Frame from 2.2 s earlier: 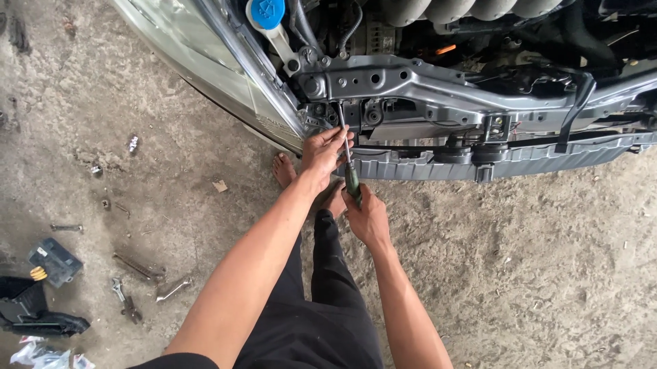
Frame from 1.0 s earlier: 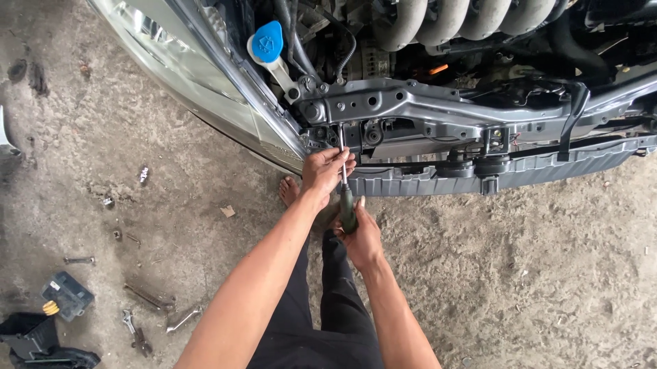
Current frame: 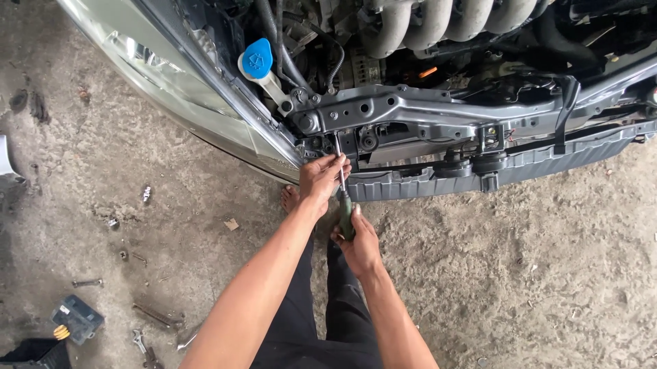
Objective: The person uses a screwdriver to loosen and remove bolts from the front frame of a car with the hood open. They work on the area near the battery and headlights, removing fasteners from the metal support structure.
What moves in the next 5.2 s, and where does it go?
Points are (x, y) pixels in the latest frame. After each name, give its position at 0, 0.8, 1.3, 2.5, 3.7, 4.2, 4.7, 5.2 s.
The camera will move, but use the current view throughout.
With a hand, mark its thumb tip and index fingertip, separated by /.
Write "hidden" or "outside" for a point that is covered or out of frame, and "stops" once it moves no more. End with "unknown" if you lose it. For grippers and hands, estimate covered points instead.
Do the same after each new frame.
green-handled screwdriver: (343, 189) (343, 186) (345, 188) (347, 186) (359, 185) stops
right hand: (354, 208)/(341, 214) (344, 210)/(351, 212) (361, 206)/(347, 209) (360, 203)/(350, 208) (358, 206)/(358, 202) (375, 204)/(358, 210) (364, 204)/(363, 204) (361, 205)/(363, 209)

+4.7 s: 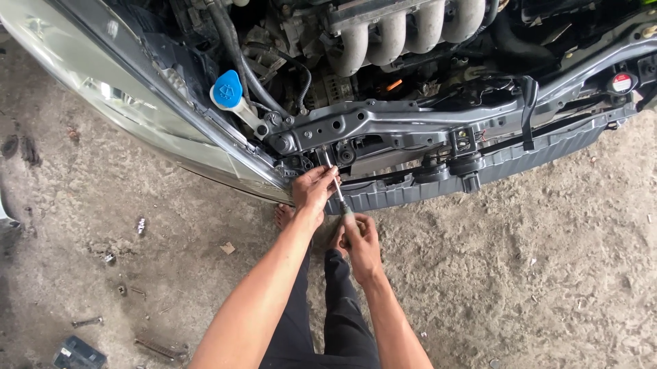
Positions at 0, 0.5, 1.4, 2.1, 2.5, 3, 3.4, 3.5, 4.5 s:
green-handled screwdriver: (342, 200) (341, 200) (345, 200) (364, 193) (360, 193) stops
left hand: (336, 167)/(331, 167) (335, 167)/(330, 165) (339, 165)/(334, 164) (356, 159)/(353, 157) (355, 160)/(351, 157) (355, 158)/(349, 157) stops
right hand: (348, 217)/(348, 217) (345, 219)/(348, 223) (360, 212)/(345, 222) (378, 205)/(365, 216) (371, 208)/(359, 218) (379, 210)/(359, 217) (372, 210)/(361, 215) (364, 209)/(364, 208) (376, 213)/(359, 221)

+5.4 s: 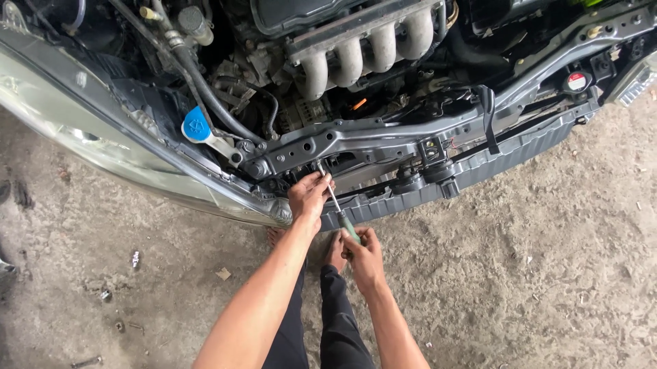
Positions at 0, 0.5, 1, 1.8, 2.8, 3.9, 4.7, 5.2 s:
green-handled screwdriver: (339, 210) (337, 213) (337, 213) (324, 226) outside outside outside outside
left hand: (330, 175)/(323, 172) (329, 175)/(321, 172) (329, 174)/(320, 171) (307, 188)/(299, 174) outside outside outside outside
right hand: (345, 232)/(348, 235) (356, 224)/(337, 239) (334, 236)/(343, 236) (339, 239)/(321, 255) outside outside outside outside

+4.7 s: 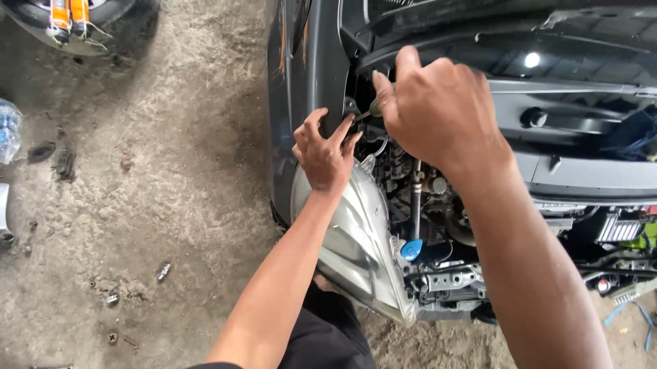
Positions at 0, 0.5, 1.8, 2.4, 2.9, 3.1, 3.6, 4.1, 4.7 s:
green-handled screwdriver: (374, 110) (383, 112) (410, 127) (408, 121) (406, 126) (400, 125) (409, 129) (409, 129) (405, 112)
right hand: (378, 77)/(412, 92) (393, 72)/(410, 77) (424, 122)/(426, 87) (410, 111)/(425, 85) (411, 122)/(415, 89) (398, 121)/(405, 96) (396, 129)/(432, 97) (417, 124)/(436, 94) (415, 113)/(426, 88)

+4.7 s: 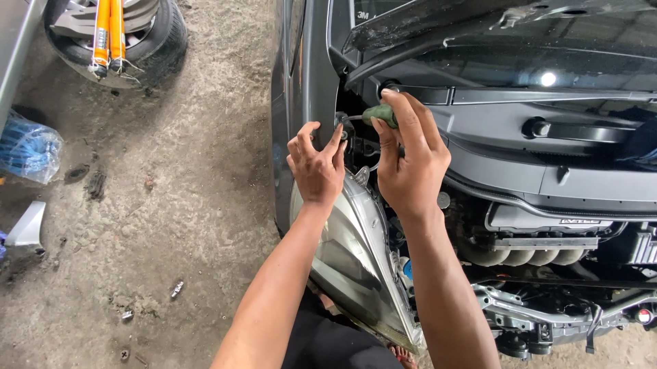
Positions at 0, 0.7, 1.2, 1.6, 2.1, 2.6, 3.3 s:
green-handled screwdriver: (371, 116) (372, 115) (375, 108) (379, 112) (385, 125) (381, 168) (399, 322)
left hand: (342, 143)/(342, 128) (342, 144)/(343, 130) (343, 143)/(343, 130) (344, 143)/(343, 131) (343, 144)/(343, 132) (344, 146)/(343, 134) (401, 258)/(420, 273)
right hand: (381, 117)/(388, 91) (373, 112)/(382, 80) (392, 101)/(400, 62) (400, 103)/(413, 59) (392, 115)/(413, 111) (387, 180)/(396, 198) (382, 341)/(386, 341)

